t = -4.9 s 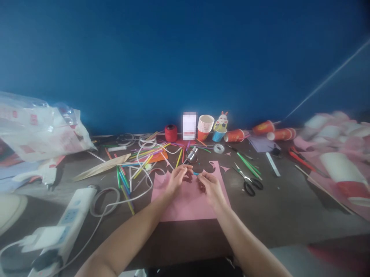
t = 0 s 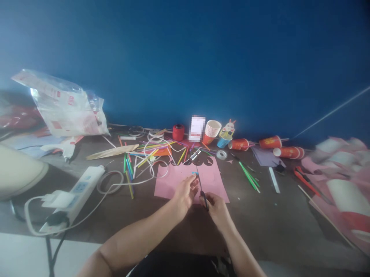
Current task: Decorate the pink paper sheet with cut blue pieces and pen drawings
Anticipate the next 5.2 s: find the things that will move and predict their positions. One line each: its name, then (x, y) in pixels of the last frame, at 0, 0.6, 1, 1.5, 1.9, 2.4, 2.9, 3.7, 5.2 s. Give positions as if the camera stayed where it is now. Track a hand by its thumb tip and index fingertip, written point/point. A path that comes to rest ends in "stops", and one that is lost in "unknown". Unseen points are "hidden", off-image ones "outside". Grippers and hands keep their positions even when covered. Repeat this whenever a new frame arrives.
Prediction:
black-handled scissors: (202, 192) (203, 193) (204, 193) (204, 194) (205, 194) (208, 195) (210, 195) (214, 196) (220, 196)
right hand: (200, 198)/(202, 203) (200, 198)/(203, 204) (201, 198)/(204, 205) (201, 197)/(204, 204) (203, 198)/(206, 206) (207, 200)/(213, 207) (209, 199)/(216, 208) (212, 202)/(216, 207) (221, 206)/(224, 207)

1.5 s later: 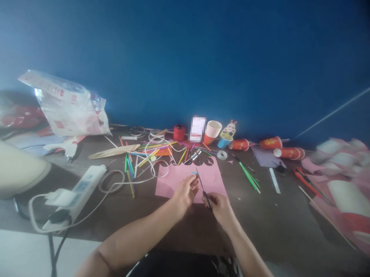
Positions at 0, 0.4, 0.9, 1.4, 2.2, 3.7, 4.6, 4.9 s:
black-handled scissors: (205, 193) (205, 193) (209, 194) (210, 195) (214, 195) (221, 195) (227, 195) (228, 195)
small blue paper piece: (194, 174) (194, 174) (194, 175) (194, 176) (196, 178) (196, 178) (197, 180) (198, 181)
left hand: (196, 175)/(194, 176) (195, 176)/(195, 176) (195, 176)/(194, 177) (196, 176)/(195, 177) (197, 178)/(195, 179) (199, 178)/(197, 181) (200, 183)/(198, 185) (201, 185)/(198, 187)
right hand: (202, 197)/(204, 203) (203, 198)/(206, 205) (208, 199)/(213, 207) (209, 198)/(216, 207) (213, 202)/(216, 207) (221, 205)/(224, 206) (229, 203)/(232, 207) (231, 201)/(234, 206)

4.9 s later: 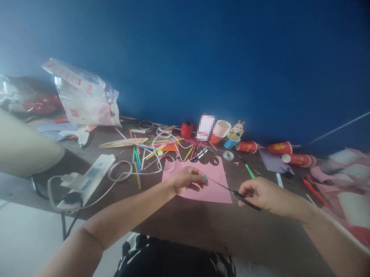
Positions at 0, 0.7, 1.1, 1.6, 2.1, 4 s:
black-handled scissors: (235, 193) (233, 185) (221, 194) (215, 202) (218, 194) (210, 202)
small blue paper piece: (205, 177) (203, 175) (199, 169) (200, 169) (203, 175) hidden
left hand: (208, 181)/(205, 183) (204, 176)/(202, 178) (201, 169)/(198, 170) (199, 166)/(199, 167) (203, 174)/(202, 173) unknown
right hand: (238, 200)/(240, 205) (233, 192)/(235, 196) (225, 199)/(217, 204) (218, 206)/(211, 211) (217, 198)/(213, 200) (212, 205)/(206, 210)

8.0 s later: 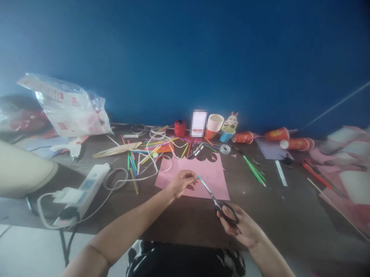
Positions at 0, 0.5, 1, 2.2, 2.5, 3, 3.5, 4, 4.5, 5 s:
black-handled scissors: (217, 203) (218, 203) (217, 203) (258, 193) (261, 196) stops
small blue paper piece: (199, 178) (200, 179) (200, 179) (198, 182) (200, 185) (202, 186) (202, 185) (202, 184) hidden hidden
left hand: (200, 177)/(197, 180) (202, 179)/(199, 183) (203, 180)/(200, 183) (199, 184)/(198, 185) (201, 187)/(200, 188) (202, 187)/(202, 189) (204, 185)/(202, 188) (202, 185)/(201, 186) (189, 199)/(191, 199) (183, 205)/(179, 206)
right hand: (223, 207)/(219, 215) (224, 206)/(220, 216) (222, 206)/(219, 214) (249, 185)/(248, 182) (214, 187)/(210, 185) (216, 191)/(209, 190) (208, 191)/(205, 184) (207, 187)/(205, 187) (207, 189)/(206, 190) (207, 190)/(208, 193)

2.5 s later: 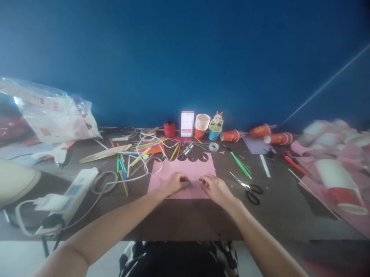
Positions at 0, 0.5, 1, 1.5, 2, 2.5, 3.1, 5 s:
small lavender paper piece: (196, 183) (198, 185) (195, 181) (194, 183) (194, 185) (196, 185) (204, 180) hidden
left hand: (190, 184)/(190, 186) (192, 185)/(192, 187) (193, 183)/(192, 185) (191, 183)/(191, 184) (179, 197)/(181, 197) (174, 203)/(169, 205) (196, 174)/(202, 173) (194, 167)/(199, 171)
right hand: (203, 184)/(200, 182) (204, 187)/(199, 187) (197, 188)/(194, 181) (197, 184)/(194, 184) (196, 186)/(196, 188) (197, 187)/(198, 190) (202, 180)/(203, 182) (156, 141)/(157, 138)

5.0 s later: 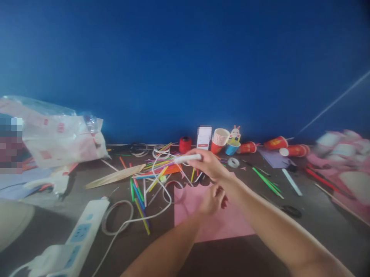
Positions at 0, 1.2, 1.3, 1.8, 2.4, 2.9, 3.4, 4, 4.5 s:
white glue pen: (188, 158) (230, 209) (232, 211) (238, 216) (235, 213) (246, 187) (242, 185) (240, 187) (239, 190)
left hand: (223, 189)/(228, 192) (221, 187)/(222, 187) (223, 189)/(224, 189) (227, 191)/(228, 193) (225, 190)/(227, 192) (222, 190)/(225, 190) (220, 195)/(224, 195) (227, 192)/(226, 188) (231, 196)/(229, 197)
right hand: (188, 162)/(185, 158) (227, 212)/(224, 205) (229, 214)/(226, 208) (235, 219)/(232, 212) (232, 214)/(231, 211) (244, 185)/(244, 185) (241, 184)/(240, 183) (240, 186)/(238, 185) (238, 189)/(237, 190)

